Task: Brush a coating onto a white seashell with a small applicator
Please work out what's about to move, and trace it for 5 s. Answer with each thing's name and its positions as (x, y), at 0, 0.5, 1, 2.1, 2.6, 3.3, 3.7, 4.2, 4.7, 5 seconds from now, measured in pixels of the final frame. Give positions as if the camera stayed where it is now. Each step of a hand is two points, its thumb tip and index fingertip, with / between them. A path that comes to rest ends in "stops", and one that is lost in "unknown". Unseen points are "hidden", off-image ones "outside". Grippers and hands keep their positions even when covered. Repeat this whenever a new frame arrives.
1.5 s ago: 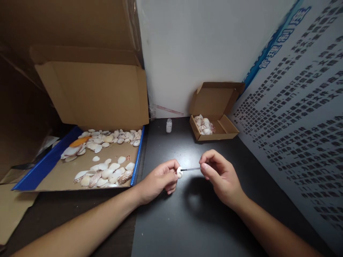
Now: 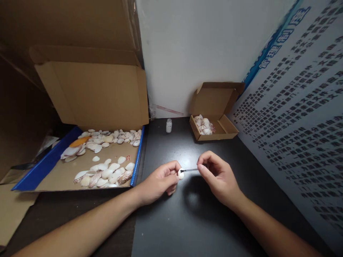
small white seashell: (181, 174) (179, 170) (178, 169) (178, 170) (178, 170) (178, 169) (178, 169) (178, 168) (176, 166) (175, 166)
left hand: (184, 177)/(179, 177) (181, 174)/(177, 174) (180, 174)/(176, 173) (179, 175)/(176, 172) (179, 174)/(176, 172) (180, 173)/(176, 173) (178, 173)/(176, 173) (179, 173)/(176, 172) (178, 172)/(174, 171) (177, 171)/(172, 170)

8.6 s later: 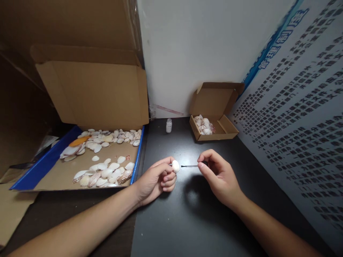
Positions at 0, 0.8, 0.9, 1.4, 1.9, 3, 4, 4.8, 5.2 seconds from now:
left hand: (175, 171)/(172, 170) (179, 174)/(176, 173) (180, 174)/(176, 173) (182, 175)/(176, 174) (182, 174)/(176, 174) (179, 175)/(175, 173) (179, 172)/(176, 172) stops

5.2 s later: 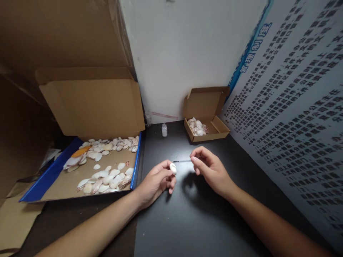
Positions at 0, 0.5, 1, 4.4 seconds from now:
applicator brush with black cap: (187, 161) (185, 152) (182, 159) (183, 156)
right hand: (191, 158)/(192, 161) (186, 158)/(183, 154) (183, 165)/(183, 161) unknown

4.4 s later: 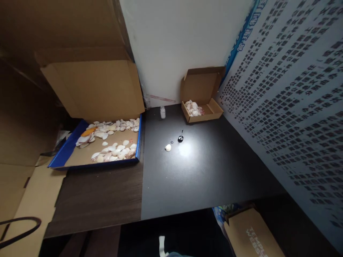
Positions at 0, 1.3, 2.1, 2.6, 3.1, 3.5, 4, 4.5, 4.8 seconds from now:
small white seashell: (168, 148) (168, 148) (168, 148) (168, 148) (167, 145) (169, 143) (171, 144) (171, 145) (166, 141)
applicator brush with black cap: (181, 137) (181, 137) (181, 137) (180, 140) (185, 141) (180, 144) stops

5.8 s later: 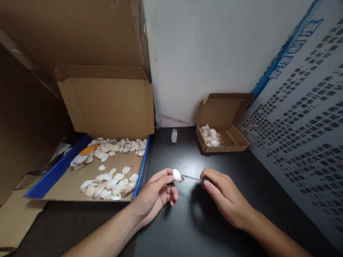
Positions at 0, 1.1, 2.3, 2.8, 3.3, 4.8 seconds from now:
left hand: (177, 176)/(175, 177) (177, 176)/(174, 179) (177, 184)/(177, 183) (178, 181)/(177, 182) (180, 184)/(177, 183) (177, 187)/(176, 184)

